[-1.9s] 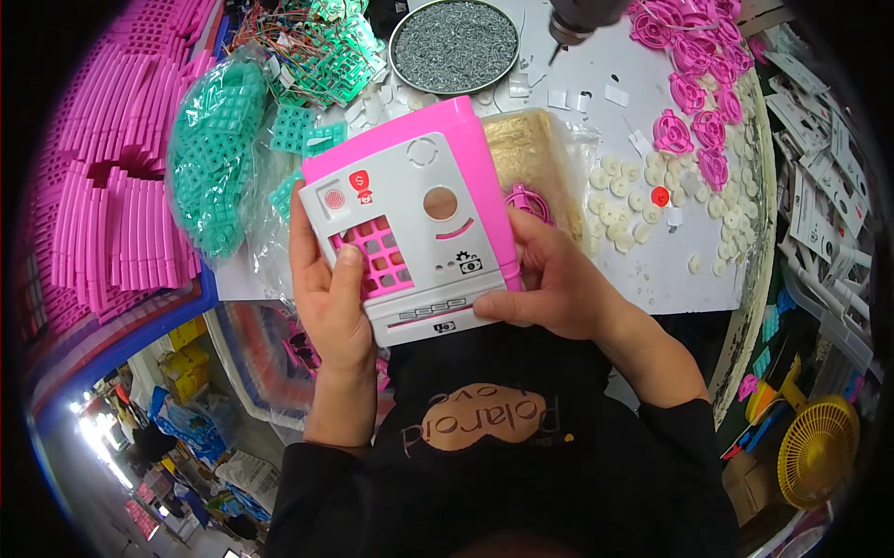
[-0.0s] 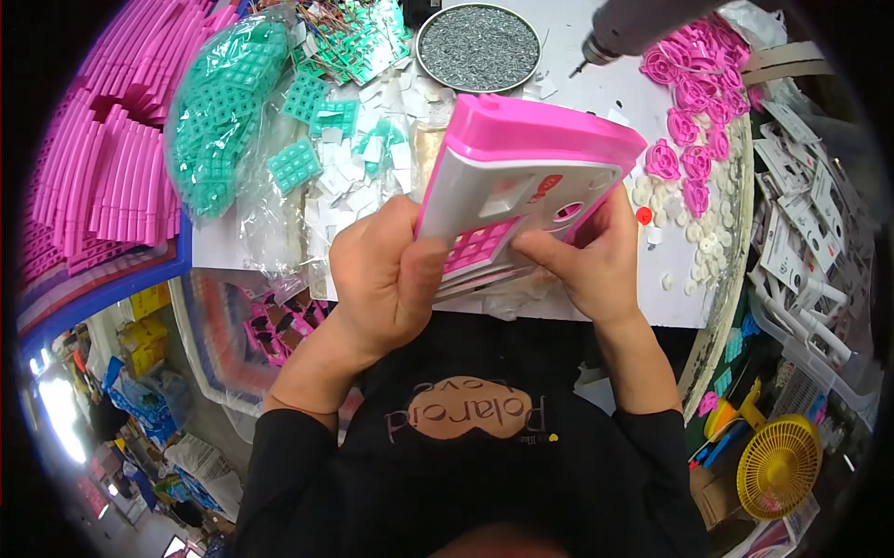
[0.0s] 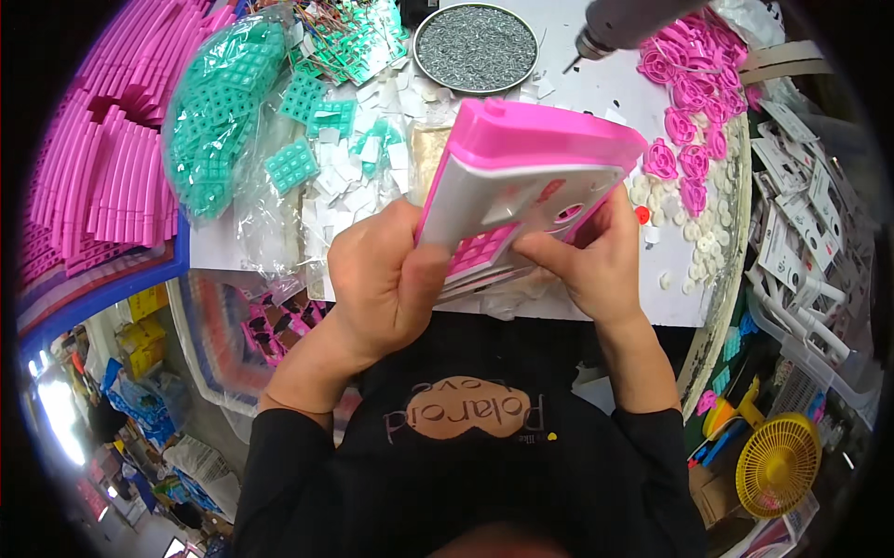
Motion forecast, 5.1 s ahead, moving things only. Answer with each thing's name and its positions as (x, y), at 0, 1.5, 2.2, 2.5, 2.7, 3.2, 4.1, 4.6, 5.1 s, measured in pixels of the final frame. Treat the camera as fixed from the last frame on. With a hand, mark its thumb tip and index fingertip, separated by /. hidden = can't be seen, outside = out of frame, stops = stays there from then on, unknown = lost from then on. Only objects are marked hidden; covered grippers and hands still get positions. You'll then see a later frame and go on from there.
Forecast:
pink and white toy panel: (520, 198) (491, 198) stops
gray electric screwdriver: (636, 18) (636, 18) (636, 18) (636, 18) (636, 18) (636, 18) (636, 18) (721, 46) (671, 258)
small white plastic gear: hidden (655, 215) (536, 324) (518, 273) (523, 224) stops
left hand: (459, 252)/(449, 225) (474, 289)/(492, 247) (518, 310)/(530, 306) (511, 285)/(508, 272) (500, 248)/(497, 225) (473, 210)/(478, 190) (479, 58)/(465, 58) (521, 205)/(526, 196) (512, 266)/(523, 255)
right hand: (515, 241)/(556, 160) (619, 216)/(610, 180) (529, 321)/(524, 298) (531, 281)/(529, 259) (532, 227)/(534, 212) (528, 208)/(532, 197) (537, 219)/(533, 206) (745, 13)/outside (685, 393)/(703, 271)

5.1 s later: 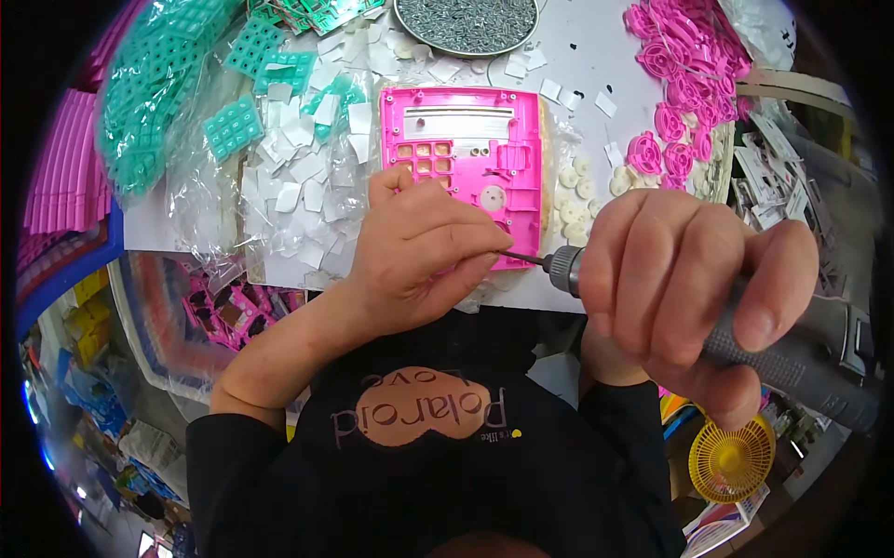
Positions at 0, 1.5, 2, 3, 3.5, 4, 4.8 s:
gray electric screwdriver: (740, 328) (745, 258) (703, 237) (795, 133) (778, 31) stops
teal rubber keypad: (253, 46) (253, 46) (253, 46) (246, 51) (389, 204) (417, 272) (429, 174)
left hand: (483, 256)/(501, 247) (461, 261)/(494, 204) (464, 261)/(487, 212) (243, 65)/(228, 49) (332, 194)/(336, 177) (395, 266)/(393, 252) (341, 220)/(328, 155)
right hand: (711, 452)/(758, 339) (740, 333)/(756, 233) (624, 252)/(625, 163) (765, 96)/(769, 49) (569, 229)/(665, 157) (460, 286)/(442, 261) (436, 180)/(427, 139)

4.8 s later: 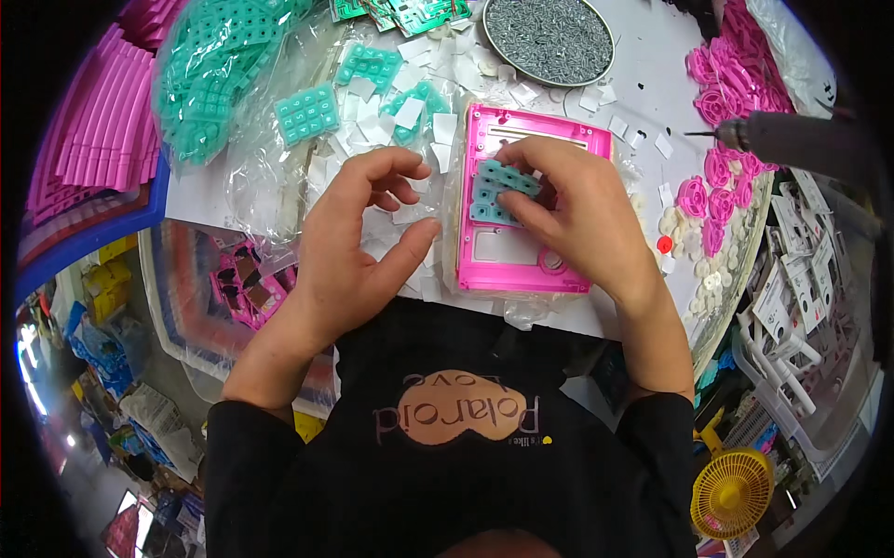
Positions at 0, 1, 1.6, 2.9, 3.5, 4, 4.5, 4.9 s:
brown circuit board with wires: hidden hidden hidden (373, 163) (378, 195) (388, 197) (397, 254) (395, 232)
left hand: (415, 226)/(414, 161) (399, 74)/(404, 43) unknown
right hand: (509, 200)/(505, 159) (480, 310)/(495, 200) (556, 265)/(571, 198) (477, 165)/(460, 145) (449, 208)/(444, 196) (472, 180)/(458, 179) (430, 226)/(434, 234) (507, 261)/(492, 230)

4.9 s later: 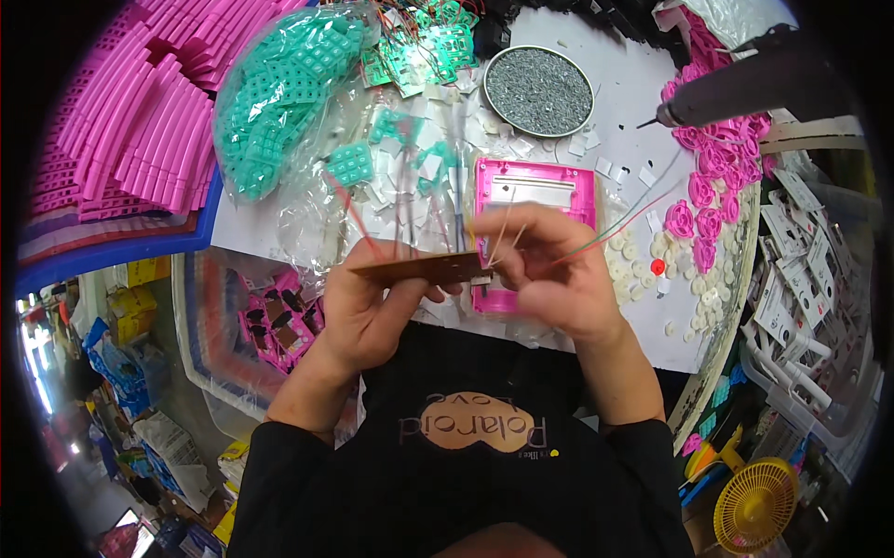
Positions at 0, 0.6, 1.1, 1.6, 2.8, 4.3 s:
gray electric screwdriver: (747, 86) (747, 86) (747, 86) (747, 86) (752, 128) (661, 267)
brown circuit board with wires: (419, 268) (503, 363) (529, 240) (512, 232) stops
left hand: (419, 283)/(430, 265) (468, 368)/(473, 351) (490, 328)/(503, 278) (465, 372)/(484, 306) (532, 86)/(518, 86) (522, 292)/(503, 272)
right hand: (502, 268)/(490, 247) (694, 354)/(722, 315) (532, 235)/(524, 206) (515, 222)/(509, 187) (786, 97)/(755, 60) (650, 321)/(643, 248)

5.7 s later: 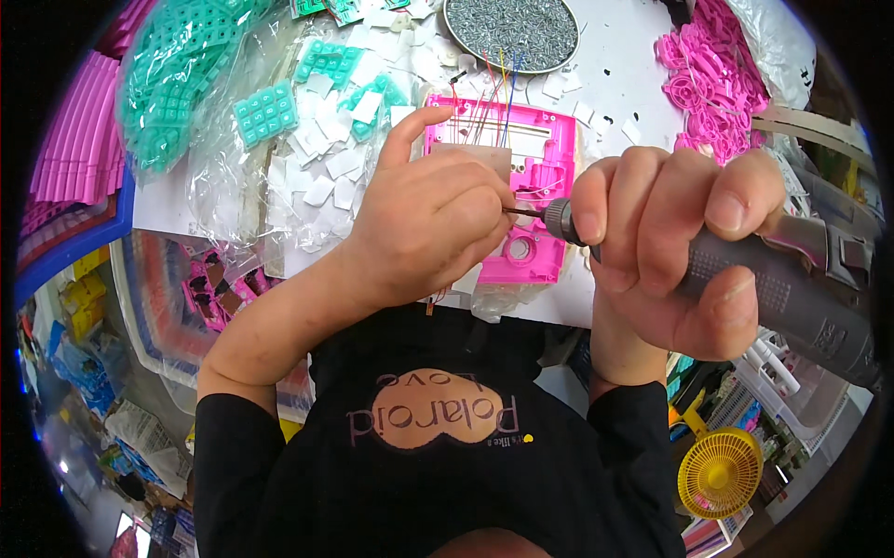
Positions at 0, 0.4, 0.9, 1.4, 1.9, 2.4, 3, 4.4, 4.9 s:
gray electric screwdriver: (747, 276) (741, 268) (704, 190) (745, 279) (750, 255) (679, 278) (726, 303) (734, 95) (810, 88)
left hand: (499, 222)/(489, 222) (487, 220)/(474, 215) (461, 222)/(451, 218) (498, 218)/(490, 205) (513, 71)/(510, 47) (487, 22)/(480, 24) (452, 238)/(452, 227) (439, 297)/(444, 264) (418, 186)/(422, 172)
right hand: (730, 314)/(732, 223) (700, 269)/(693, 165) (530, 152)/(562, 133) (734, 329)/(723, 217) (721, 282)/(705, 177) (526, 276)/(544, 207) (652, 415)/(649, 266) (674, 121)/(707, 3) (483, 259)/(470, 243)

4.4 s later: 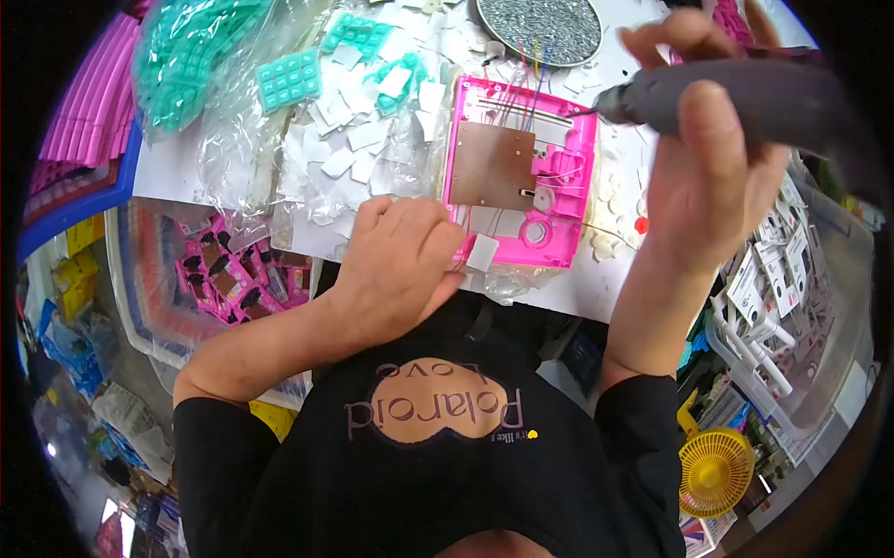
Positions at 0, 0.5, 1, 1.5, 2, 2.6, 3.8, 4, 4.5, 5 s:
gray electric screwdriver: (747, 103) (817, 103) stops
left hand: (451, 278)/(461, 243) (441, 162)/(447, 149) (433, 226)/(457, 214) (453, 226)/(464, 212) (442, 218)/(450, 208) (448, 214)/(457, 205) (476, 201)/(476, 207) (468, 203)/(470, 193) (462, 222)/(474, 210) (407, 197)/(402, 175)
right hand: (706, 115)/(738, 22) (499, 241)/(489, 223) (492, 224)/(490, 209) (499, 218)/(500, 203) (500, 214)/(502, 199) (499, 214)/(501, 199) (492, 242)/(485, 219) (492, 246)/(484, 223) (490, 245)/(483, 225) (493, 247)/(474, 214)

